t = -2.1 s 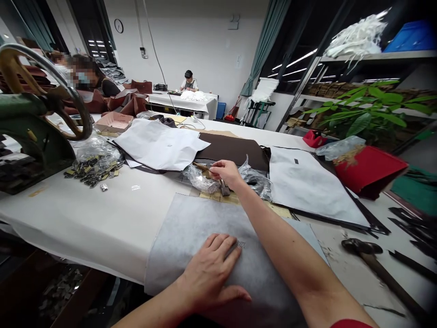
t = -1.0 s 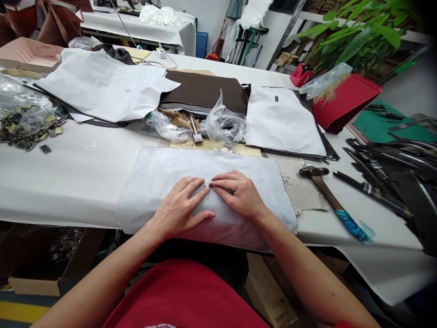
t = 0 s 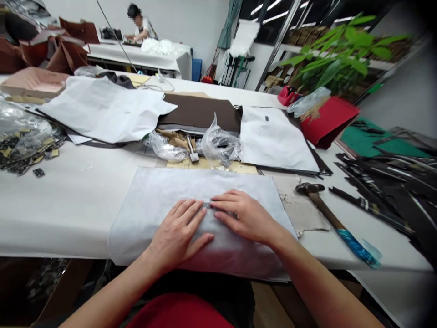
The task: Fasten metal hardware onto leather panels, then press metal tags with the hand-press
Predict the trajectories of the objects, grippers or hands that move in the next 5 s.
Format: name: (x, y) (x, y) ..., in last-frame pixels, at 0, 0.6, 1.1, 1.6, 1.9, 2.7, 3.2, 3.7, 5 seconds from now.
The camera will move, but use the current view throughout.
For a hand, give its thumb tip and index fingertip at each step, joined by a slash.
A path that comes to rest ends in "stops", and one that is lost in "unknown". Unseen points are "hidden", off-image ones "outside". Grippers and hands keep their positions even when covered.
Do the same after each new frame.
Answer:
steel punch with square head: (192, 150) (192, 150) (192, 150) (192, 150) (192, 150) (192, 150) (192, 150) (225, 177) (210, 190)
small dark metal cover: hidden hidden (228, 139) (215, 194) (206, 203) (205, 203) (208, 203) (208, 203) hidden
left hand: (211, 233)/(208, 208) (211, 233)/(209, 209) (211, 232)/(209, 210) (211, 233)/(209, 208) (210, 233)/(209, 208) (210, 233)/(209, 207) (211, 233)/(209, 208) (210, 233)/(209, 208) (211, 204)/(207, 207)
right hand: (217, 208)/(208, 200) (220, 150)/(219, 148) (223, 138)/(225, 140) (214, 195)/(211, 194) (215, 206)/(206, 203) (213, 209)/(205, 204) (190, 159)/(196, 154) (214, 190)/(211, 187) (331, 205)/(326, 208)

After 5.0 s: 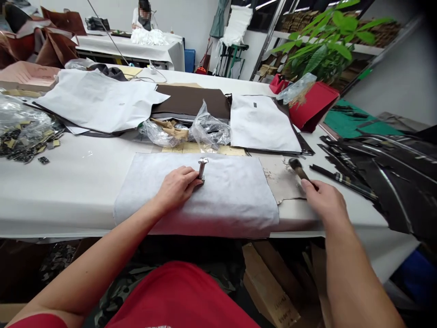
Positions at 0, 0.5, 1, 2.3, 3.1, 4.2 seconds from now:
white-backed brown leather panel: (199, 193) (199, 193) (199, 193) outside (263, 122) (263, 122)
hammer with blue-taped handle: (309, 185) (256, 167) (257, 175) (306, 192) stops
steel punch with square head: (201, 170) (202, 167) (200, 171) (185, 137) stops
left hand: (202, 181)/(198, 185) (201, 182)/(197, 185) (201, 181)/(197, 184) outside (146, 131)/(150, 117) (152, 170)/(156, 146)
right hand: (306, 178)/(304, 183) (262, 174)/(258, 153) (249, 181)/(246, 160) outside (254, 148)/(251, 141) unknown

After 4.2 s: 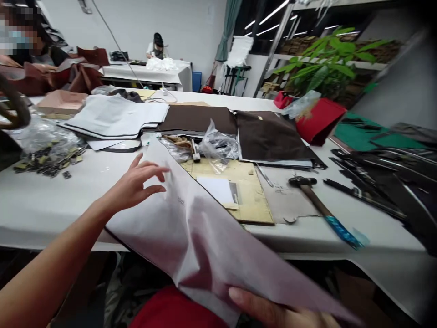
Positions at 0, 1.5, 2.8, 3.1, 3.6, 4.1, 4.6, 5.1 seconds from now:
left hand: (166, 185)/(170, 161) (215, 225)/(211, 199) (211, 218)/(211, 200) stops

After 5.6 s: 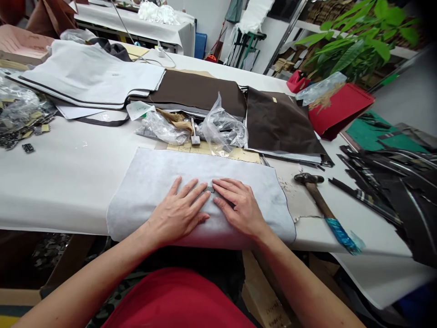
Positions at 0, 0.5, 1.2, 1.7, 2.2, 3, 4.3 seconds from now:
small dark metal cover: hidden hidden hidden hidden (232, 124) (239, 125) (206, 189)
right hand: (215, 197)/(210, 185) (230, 138)/(223, 135) (220, 140)/(223, 138) (216, 132)/(217, 130) (231, 125)/(230, 124) (237, 125)/(234, 123) (212, 192)/(205, 186)

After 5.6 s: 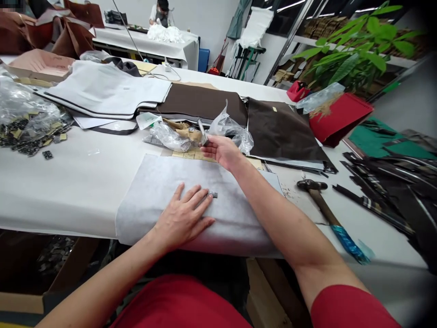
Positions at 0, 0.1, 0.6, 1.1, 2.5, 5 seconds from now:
white-backed brown leather panel: (206, 202) (206, 202) (206, 202) (206, 202) (206, 202) (340, 48)
hammer with blue-taped handle: (330, 218) (330, 218) (330, 218) (330, 218) (300, 208) (327, 210)
steel punch with square head: (203, 133) (223, 139) (218, 185) (216, 185) (216, 179) (203, 147)
small dark metal cover: (213, 194) (213, 194) hidden hidden hidden (326, 34)
left hand: (213, 219)/(214, 198) (213, 219)/(214, 198) (211, 220)/(215, 199) (211, 202)/(211, 189) (216, 197)/(209, 199) (316, 26)/(309, 27)
right hand: (205, 137)/(202, 142) (218, 152)/(213, 152) (217, 194)/(210, 190) (224, 194)/(219, 181) (281, 211)/(273, 176) (392, 81)/(401, 69)

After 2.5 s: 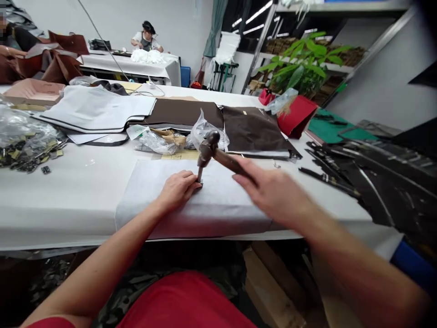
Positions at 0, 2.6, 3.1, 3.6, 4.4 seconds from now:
white-backed brown leather panel: (198, 198) (277, 68) (264, 100) (252, 129) (252, 129)
white-backed brown leather panel: (97, 108) (97, 108) (97, 108) (105, 109) (149, 146)
hammer with blue-taped handle: (247, 173) (290, 188) stops
steel punch with square head: (200, 173) (186, 148) stops
small dark metal cover: hidden (267, 58) (245, 112) stops
left hand: (200, 186)/(195, 190) (257, 53)/(254, 54) (207, 134)/(212, 129) (123, 121)/(126, 117) (138, 174)/(151, 163)
right hand: (239, 181)/(233, 158) (314, 87)/(319, 79) unknown

